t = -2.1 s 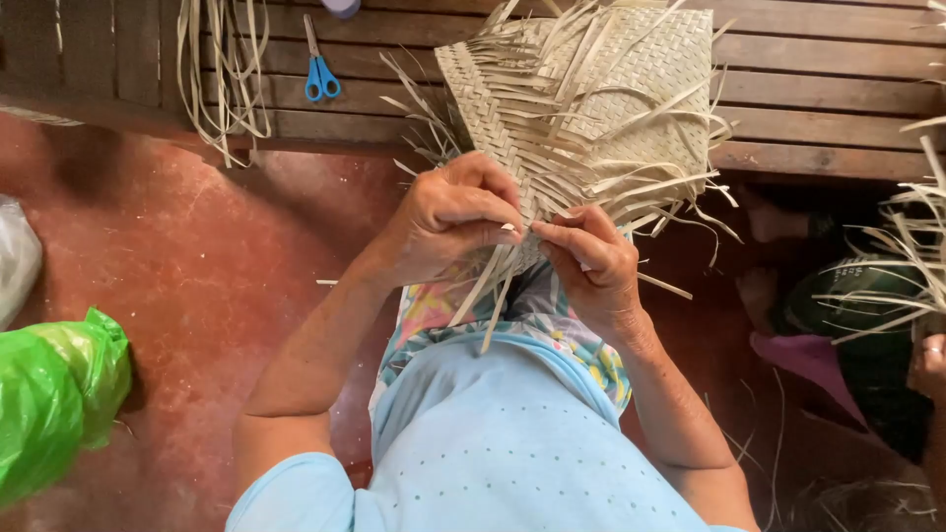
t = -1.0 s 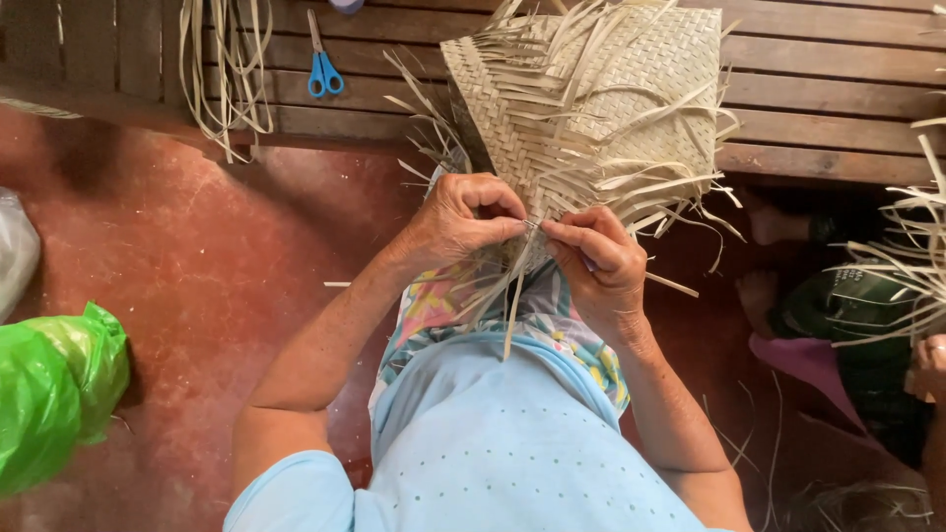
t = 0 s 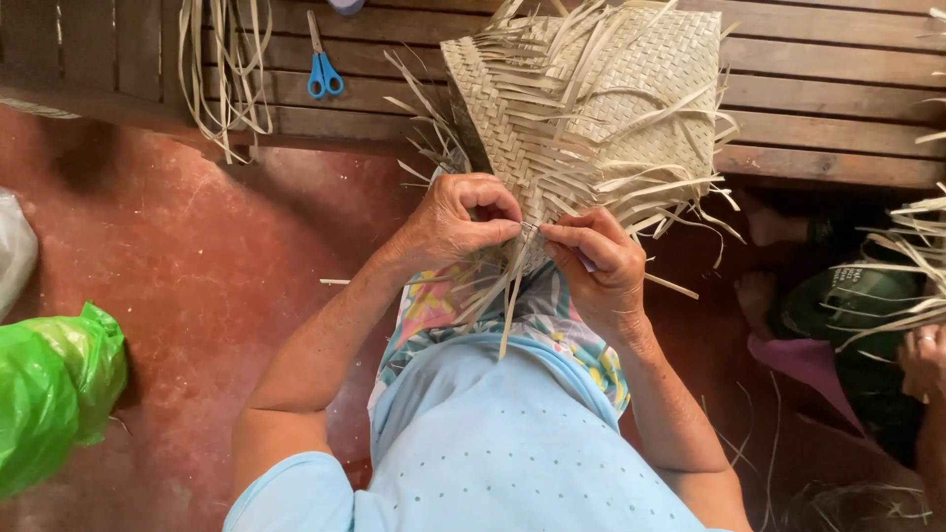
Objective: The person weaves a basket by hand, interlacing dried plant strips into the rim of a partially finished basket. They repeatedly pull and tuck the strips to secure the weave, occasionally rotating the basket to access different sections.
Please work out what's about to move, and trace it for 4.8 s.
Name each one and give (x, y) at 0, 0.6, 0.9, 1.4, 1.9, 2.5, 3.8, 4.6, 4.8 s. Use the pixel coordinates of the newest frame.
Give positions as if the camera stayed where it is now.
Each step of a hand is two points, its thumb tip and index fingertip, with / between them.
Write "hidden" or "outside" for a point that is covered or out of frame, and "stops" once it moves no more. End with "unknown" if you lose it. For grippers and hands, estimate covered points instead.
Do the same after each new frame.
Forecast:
left hand: (525, 229)/(522, 223) (537, 225)/(533, 213) (478, 209)/(483, 214) (527, 214)/(506, 228) (544, 217)/(511, 228) (508, 196)/(492, 221) (527, 215)/(511, 222) (539, 224)/(543, 216) (536, 216)/(535, 211)
right hand: (544, 239)/(543, 229) (547, 237)/(539, 226) (550, 238)/(542, 222) (588, 261)/(560, 239) (573, 258)/(566, 227) (565, 237)/(553, 230) (556, 232)/(556, 226) stops

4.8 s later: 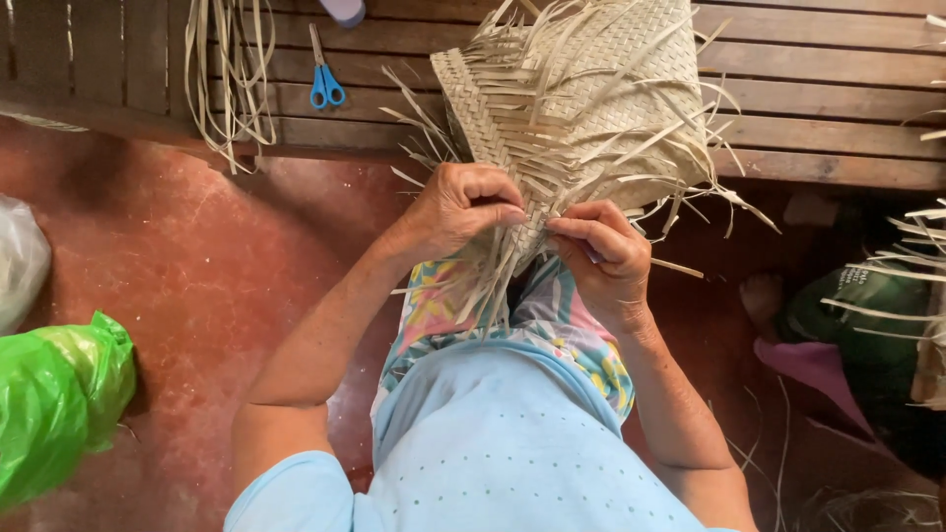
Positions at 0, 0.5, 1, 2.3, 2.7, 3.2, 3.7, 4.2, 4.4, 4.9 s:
left hand: (530, 216)/(529, 211) (534, 231)/(533, 222) (529, 230)/(528, 226) (542, 221)/(517, 229) (525, 217)/(502, 228) (503, 210)/(511, 225) (506, 227)/(513, 228) (502, 226)/(511, 234) (499, 237)/(508, 235) (495, 232)/(512, 237)
right hand: (547, 233)/(548, 225) (546, 238)/(549, 229) (546, 240)/(548, 230) (579, 249)/(551, 234) (584, 260)/(587, 236) (551, 235)/(534, 224) (550, 238)/(531, 229) (537, 237)/(524, 225) (539, 240)/(523, 231) (531, 245)/(523, 235)

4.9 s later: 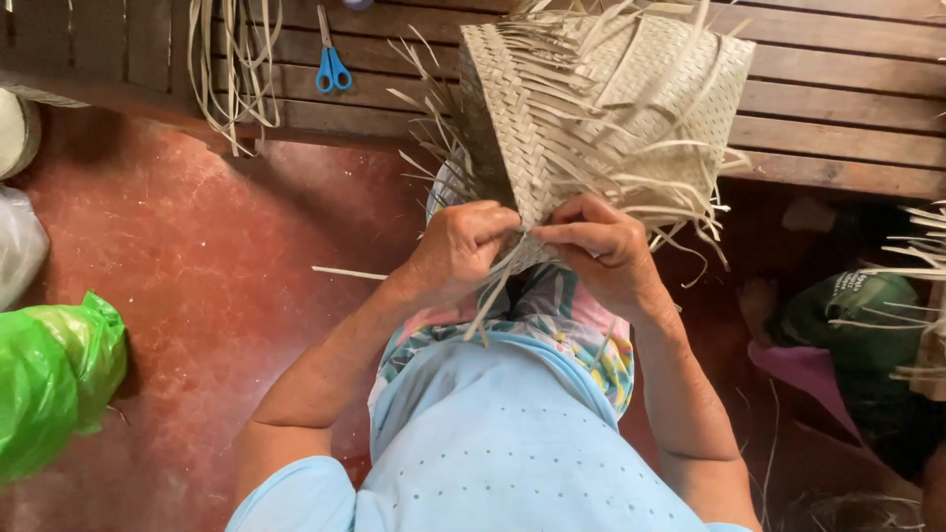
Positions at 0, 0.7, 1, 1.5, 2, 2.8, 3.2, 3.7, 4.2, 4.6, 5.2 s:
left hand: (505, 230)/(522, 236) (514, 232)/(527, 232) (516, 266)/(511, 270) (517, 232)/(514, 226) (526, 224)/(525, 217) (472, 187)/(470, 179) (530, 218)/(524, 225) (519, 215)/(516, 219) (520, 207)/(504, 224) (551, 239)/(515, 223) (506, 205)/(495, 247)
right hand: (542, 244)/(534, 234) (535, 234)/(533, 224) (533, 235)/(532, 224) (536, 237)/(536, 227) (539, 239)/(540, 224) (553, 235)/(536, 219) (551, 231)/(532, 218) (567, 244)/(539, 227) (612, 283)/(583, 264) (606, 263)/(587, 242) (603, 235)/(598, 215)

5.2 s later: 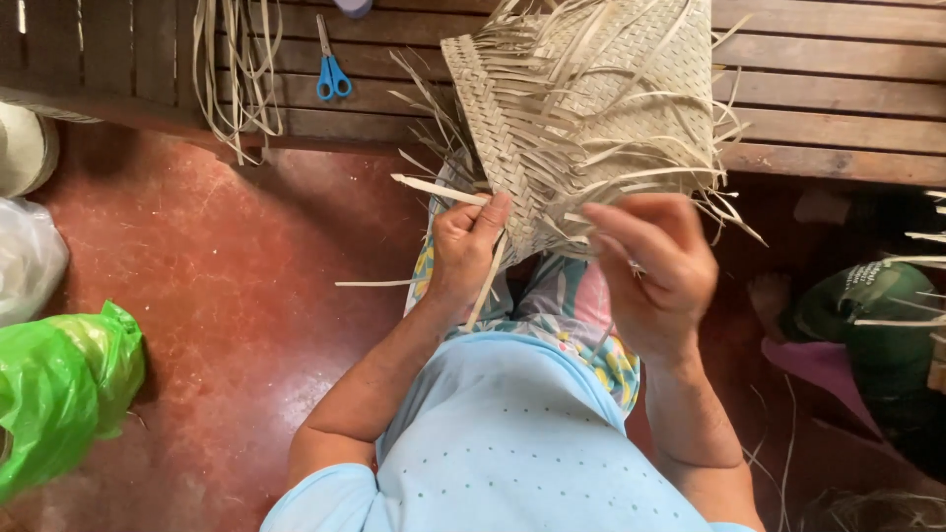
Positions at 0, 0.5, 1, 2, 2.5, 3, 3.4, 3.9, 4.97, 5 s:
left hand: (499, 201)/(491, 244) (507, 200)/(491, 246) (529, 208)/(520, 238) (532, 225)/(525, 217) (530, 224)/(523, 221) (535, 223)/(527, 220) (534, 227)/(530, 221) (544, 219)/(536, 205) (534, 215)/(506, 208) (547, 228)/(512, 207)
right hand: (593, 226)/(585, 206) (556, 232)/(539, 225) (544, 232)/(537, 223) (544, 239)/(543, 223) (546, 238)/(546, 221) (547, 236)/(546, 223) (545, 234)/(547, 221) (545, 233)/(538, 222) (615, 262)/(595, 246) (618, 260)/(602, 243)

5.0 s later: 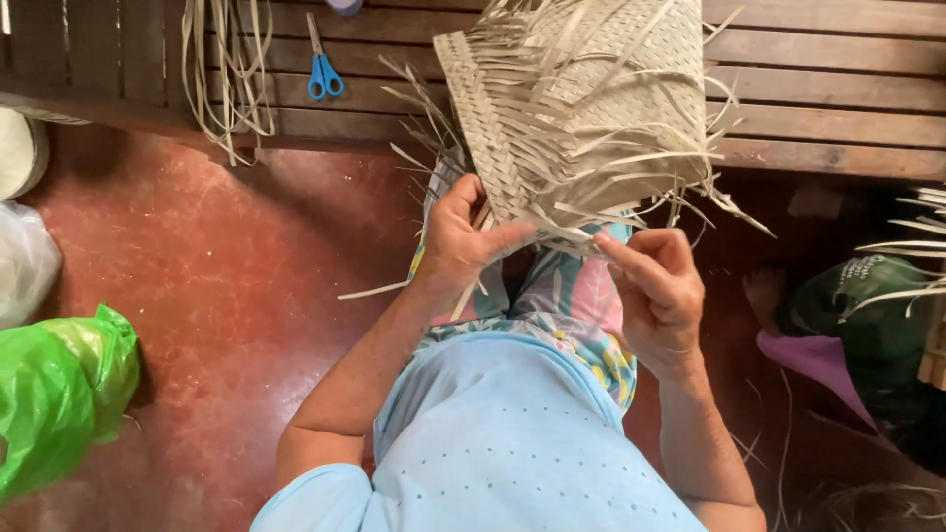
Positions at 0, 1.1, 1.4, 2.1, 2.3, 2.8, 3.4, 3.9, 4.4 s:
left hand: (542, 228)/(507, 206) (498, 191)/(480, 209) (532, 200)/(512, 198) (518, 197)/(499, 189) (522, 199)/(505, 191) (549, 209)/(522, 208) (535, 221)/(546, 214) (535, 214)/(531, 210) (533, 216)/(532, 214)
right hand: (614, 259)/(597, 243) (567, 229)/(549, 224) (552, 225)/(543, 219) (570, 231)/(554, 228) (562, 229)/(549, 228) (550, 226)/(549, 218) stops

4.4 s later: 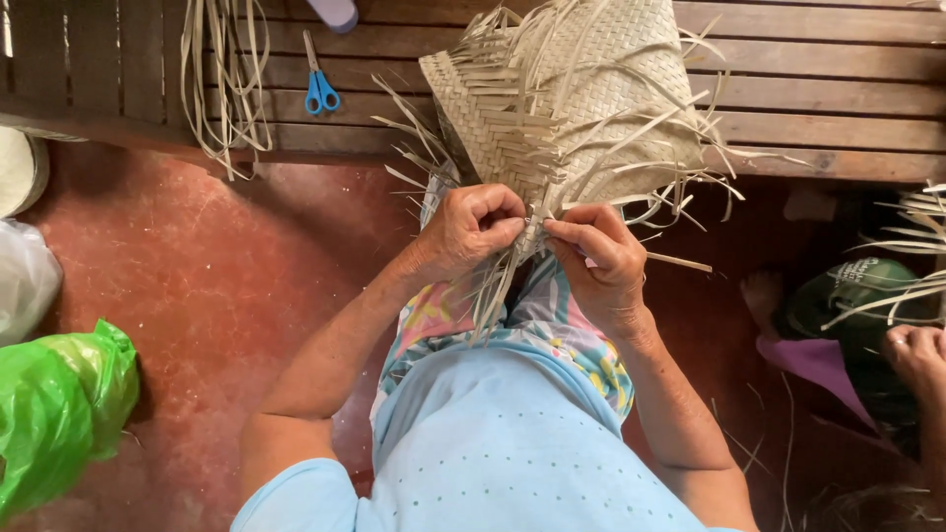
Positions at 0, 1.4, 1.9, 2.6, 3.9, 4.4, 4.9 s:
left hand: (525, 223)/(525, 221) (533, 215)/(530, 216) (538, 226)/(532, 210) (539, 216)/(532, 213) (504, 199)/(491, 206) (495, 191)/(490, 217) (499, 217)/(505, 230)
right hand: (546, 233)/(547, 223) (546, 232)/(548, 222) (547, 231)/(552, 220) (549, 234)/(547, 225) (601, 255)/(577, 238) (600, 247)/(599, 232) (540, 238)/(526, 226)

